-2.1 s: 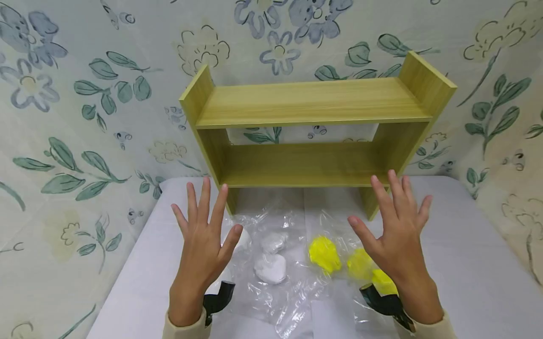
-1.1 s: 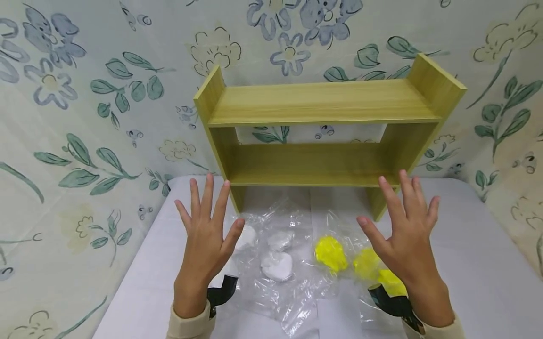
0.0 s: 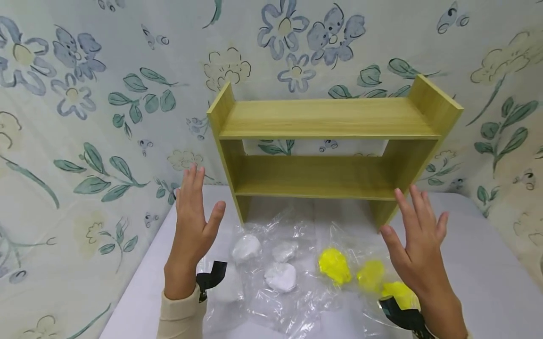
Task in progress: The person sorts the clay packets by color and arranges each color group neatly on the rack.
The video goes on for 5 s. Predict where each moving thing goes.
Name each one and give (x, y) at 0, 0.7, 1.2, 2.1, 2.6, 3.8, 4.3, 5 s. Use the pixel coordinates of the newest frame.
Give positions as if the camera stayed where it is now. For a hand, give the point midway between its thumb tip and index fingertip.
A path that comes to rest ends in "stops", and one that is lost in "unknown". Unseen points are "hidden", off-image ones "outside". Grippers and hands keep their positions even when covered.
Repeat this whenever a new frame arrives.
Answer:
left hand: (216, 187) (207, 130) (220, 106) stops
right hand: (395, 212) (413, 224) (402, 231) (361, 242) (342, 251) (333, 270) (335, 271) (338, 265)

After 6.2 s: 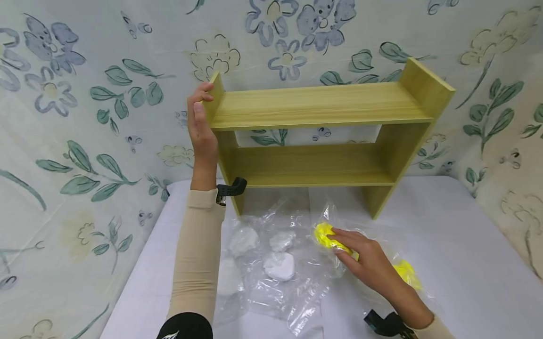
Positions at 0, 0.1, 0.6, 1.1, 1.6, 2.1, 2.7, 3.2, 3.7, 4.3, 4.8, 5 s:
yellow clay packet: (327, 236) (329, 235) (335, 223) (344, 209) (341, 195) (335, 169) (296, 129) (266, 106) (249, 98) (248, 102) (245, 105) (244, 105)
right hand: (336, 245) (338, 245) (347, 235) (357, 224) (356, 211) (352, 185) (312, 140) (280, 116) (261, 103) (257, 103) (249, 104) (247, 104)

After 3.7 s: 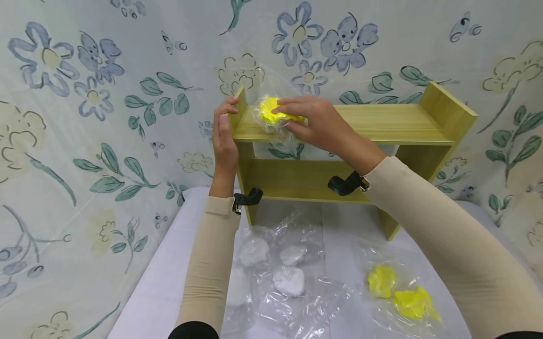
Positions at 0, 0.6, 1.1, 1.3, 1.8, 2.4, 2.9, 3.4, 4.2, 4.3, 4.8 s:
yellow clay packet: (273, 111) (271, 116) (268, 117) (267, 118) (269, 116) (262, 117) (268, 115) stops
right hand: (284, 116) (280, 117) (272, 117) (270, 117) (283, 106) (283, 113) (301, 108) (328, 140) (365, 218) (369, 222) (377, 238)

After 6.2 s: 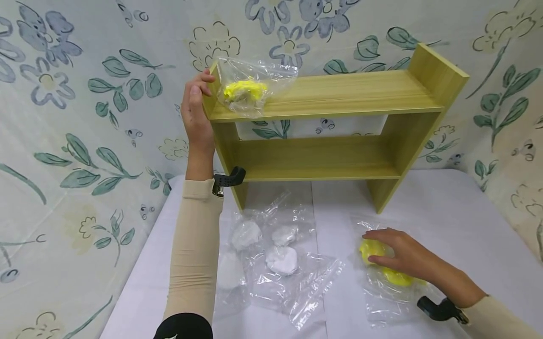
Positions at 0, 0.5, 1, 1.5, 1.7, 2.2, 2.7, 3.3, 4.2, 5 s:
yellow clay packet: (371, 251) (371, 250) (370, 251) (368, 249) (368, 247) (363, 241) (359, 238) (353, 238) (352, 198) (365, 137)
right hand: (371, 251) (367, 250) (367, 252) (366, 251) (366, 248) (366, 241) (364, 238) (363, 241) (373, 213) (393, 148)

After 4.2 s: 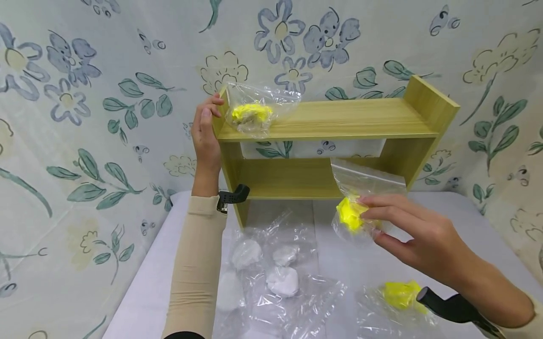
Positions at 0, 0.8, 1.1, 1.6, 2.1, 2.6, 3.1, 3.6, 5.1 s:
yellow clay packet: (353, 213) (365, 155) (355, 133) (329, 106) (302, 102) (296, 113) (295, 115) (302, 115) (308, 118)
right hand: (373, 228) (391, 167) (375, 141) (346, 109) (318, 95) (310, 105) (307, 109) (307, 107) (388, 188)

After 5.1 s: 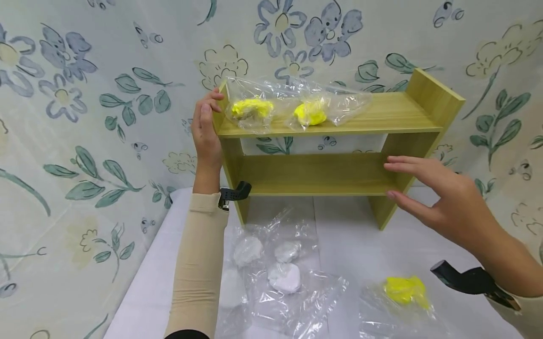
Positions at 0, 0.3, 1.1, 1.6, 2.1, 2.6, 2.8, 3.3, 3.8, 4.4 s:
right hand: (392, 183) (402, 205) (416, 238) (416, 249) (409, 262) (402, 281) (400, 287) (399, 290) (396, 293) (394, 295)

